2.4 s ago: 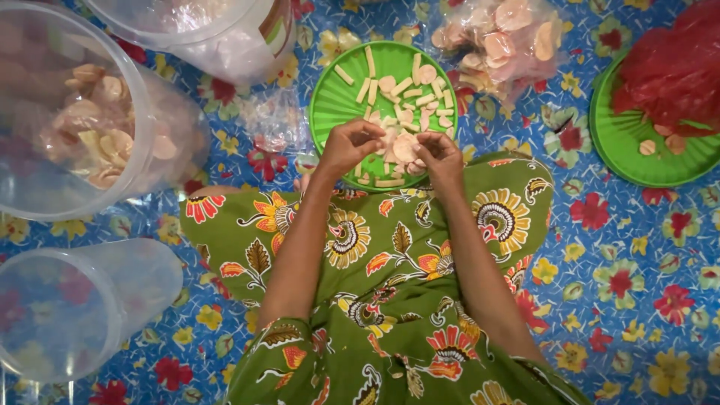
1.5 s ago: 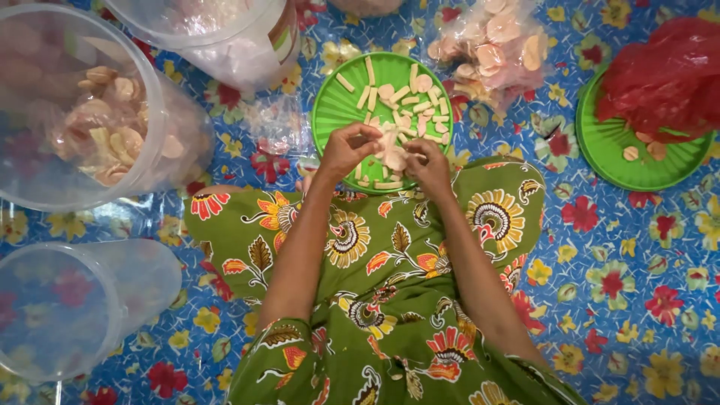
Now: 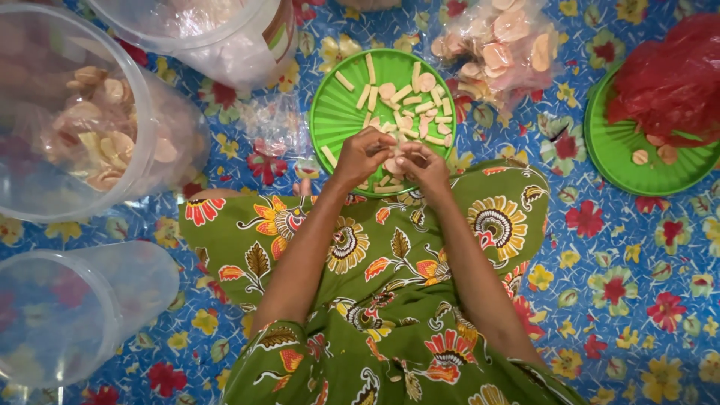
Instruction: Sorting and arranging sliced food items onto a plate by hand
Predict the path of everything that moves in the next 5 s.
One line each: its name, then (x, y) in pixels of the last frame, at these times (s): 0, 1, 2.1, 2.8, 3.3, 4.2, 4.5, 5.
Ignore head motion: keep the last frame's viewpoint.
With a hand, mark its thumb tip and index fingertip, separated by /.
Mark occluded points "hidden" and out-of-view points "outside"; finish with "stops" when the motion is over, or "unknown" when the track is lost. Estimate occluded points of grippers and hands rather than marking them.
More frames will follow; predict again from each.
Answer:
small clear plastic bag: (393, 158) (390, 160) (386, 144) (394, 155) (396, 160) (388, 153) (382, 158) (381, 159)
round pink cracker slices: hidden hidden (397, 164) (402, 156) (400, 160) (384, 163) stops
left hand: (393, 155)/(397, 143) (379, 149)/(391, 141) (386, 153)/(384, 142) (384, 158)/(385, 148) (393, 179)/(395, 145) (389, 152)/(392, 124) (388, 149)/(389, 137) (390, 147)/(391, 139)

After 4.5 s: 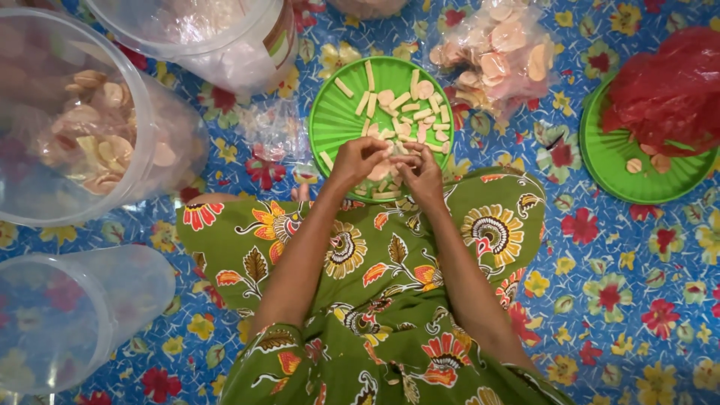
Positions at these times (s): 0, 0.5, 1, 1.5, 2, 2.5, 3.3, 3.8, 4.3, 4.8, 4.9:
small clear plastic bag: (381, 164) (381, 166) (384, 182) (384, 173) (410, 123) hidden hidden hidden hidden hidden hidden
bunch of empty clear plastic bags: (273, 132) (273, 132) (273, 132) (273, 132) (273, 132) (273, 132) (282, 129) (286, 130) (337, 143) (380, 157) (379, 157)
round pink cracker slices: (379, 171) (379, 171) (383, 187) (381, 178) (407, 128) hidden hidden hidden hidden hidden hidden
left hand: (387, 155)/(388, 144) (389, 154)/(391, 146) (394, 172)/(392, 164) (387, 161)/(385, 162) (344, 118)/(347, 112) (339, 114)/(340, 104) (280, 130)/(259, 108) (266, 121)/(261, 120) (320, 130)/(312, 119) (373, 165)/(365, 143) (372, 163)/(368, 146)
right hand: (396, 165)/(404, 143) (394, 167)/(407, 147) (389, 180)/(391, 174) (392, 179)/(394, 175) (428, 135)/(428, 127) (505, 93)/(491, 92) (425, 157)/(424, 147) (426, 159)/(427, 150) (411, 163)/(404, 154) (403, 168)/(404, 166) (402, 168)/(403, 165)

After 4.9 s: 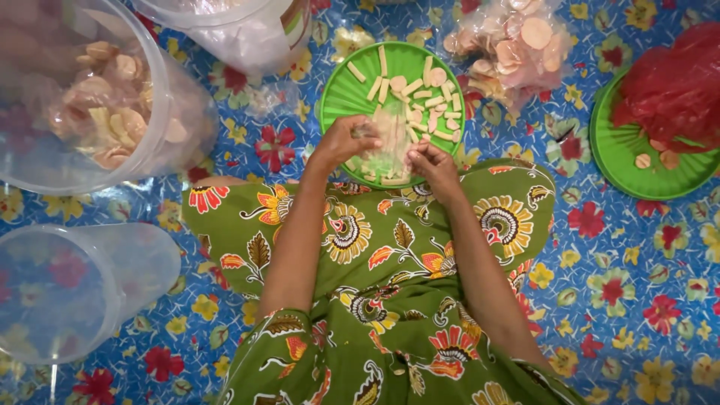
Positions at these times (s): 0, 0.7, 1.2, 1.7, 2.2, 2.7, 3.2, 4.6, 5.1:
small clear plastic bag: hidden hidden (416, 154) (414, 154) (391, 153) (389, 150) (389, 136) (400, 159) (400, 149)
bunch of empty clear plastic bags: (389, 141) (397, 153) (374, 120) (292, 97) (283, 105) stops
left hand: (382, 147)/(378, 130) (385, 145)/(385, 129) (364, 123)/(359, 113) (307, 109)/(265, 89) (377, 149)/(371, 113) (370, 136)/(365, 110) (375, 127)/(368, 105) (401, 163)/(392, 164) (394, 153)/(396, 143)
right hand: (411, 153)/(412, 151) (423, 149)/(425, 151) (430, 141)/(433, 145) (431, 142)/(430, 142) (414, 152)/(414, 152) (405, 158)/(407, 155) (409, 149)/(409, 149) (408, 162)/(400, 164) (414, 164)/(403, 157)

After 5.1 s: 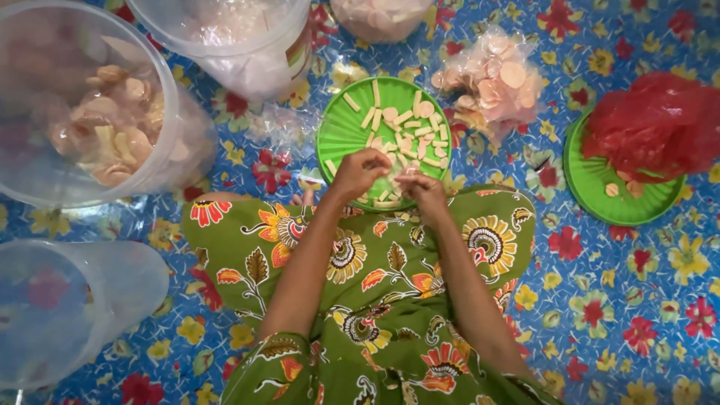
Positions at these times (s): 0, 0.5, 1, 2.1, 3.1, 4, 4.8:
small clear plastic bag: (395, 172) (397, 173) (376, 140) (392, 166) (399, 167) (384, 156) (379, 153)
round pink cracker slices: hidden hidden (418, 176) (412, 172) (397, 167) (383, 165) (382, 167)
left hand: (389, 175)/(391, 166) (396, 177)/(396, 163) (374, 139)/(368, 129) (390, 174)/(391, 159) (398, 176)/(401, 157) (379, 153)/(381, 139) (366, 150)/(367, 136)
right hand: (408, 186)/(398, 179) (404, 181)/(400, 173) (429, 164)/(431, 153) (414, 172)/(418, 167) (404, 170)/(409, 160) (422, 178)/(424, 166) (402, 169)/(402, 156)

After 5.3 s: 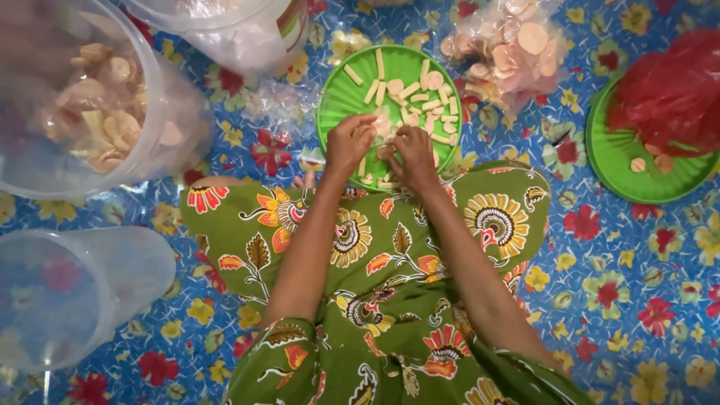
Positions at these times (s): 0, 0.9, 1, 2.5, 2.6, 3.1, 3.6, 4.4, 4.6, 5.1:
small clear plastic bag: (382, 129) (398, 139) (399, 137) (401, 140) (400, 140) (395, 143) (392, 147) (387, 154) stops
left hand: (375, 134)/(377, 118) (389, 145)/(395, 128) (391, 145)/(396, 128) (393, 146)/(399, 127) (395, 147)/(400, 123) (396, 156)/(396, 117) (391, 153)/(390, 136) (392, 138)/(392, 133) (391, 134)/(392, 129) (396, 143)/(395, 139)
right hand: (387, 154)/(391, 145) (409, 142)/(413, 132) (411, 144)/(415, 136) (414, 144)/(415, 138) (413, 143)/(415, 137) (400, 151)/(408, 137) (408, 148)/(411, 143) (400, 145)/(408, 136) (401, 142)/(404, 135) (398, 146)/(400, 143)

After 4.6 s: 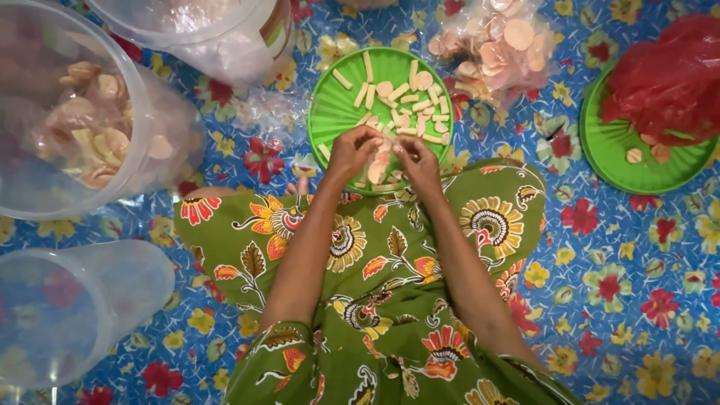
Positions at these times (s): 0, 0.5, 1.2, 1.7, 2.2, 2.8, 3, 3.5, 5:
small clear plastic bag: (380, 161) (380, 166) (380, 170) (516, 31) hidden hidden hidden hidden hidden
bunch of empty clear plastic bags: (272, 115) (272, 115) (272, 115) (272, 115) (272, 115) (268, 108) (271, 108) (271, 107) (382, 154)
round pink cracker slices: (377, 171) (378, 174) (376, 179) (507, 41) hidden hidden hidden hidden hidden
left hand: (381, 142)/(382, 137) (387, 150)/(386, 147) (377, 146)/(379, 157) (341, 122)/(346, 115) (255, 103)/(251, 92) (300, 141)/(290, 123) (294, 135)/(291, 131) (286, 120)/(284, 123) (363, 162)/(365, 130)
right hand: (391, 150)/(393, 143) (388, 154)/(390, 150) (392, 161)/(396, 163) (542, 39)/(537, 38) (429, 140)/(431, 129) (424, 140)/(426, 132) (424, 140)/(425, 132) (423, 144)/(425, 135) (416, 145)/(416, 143)

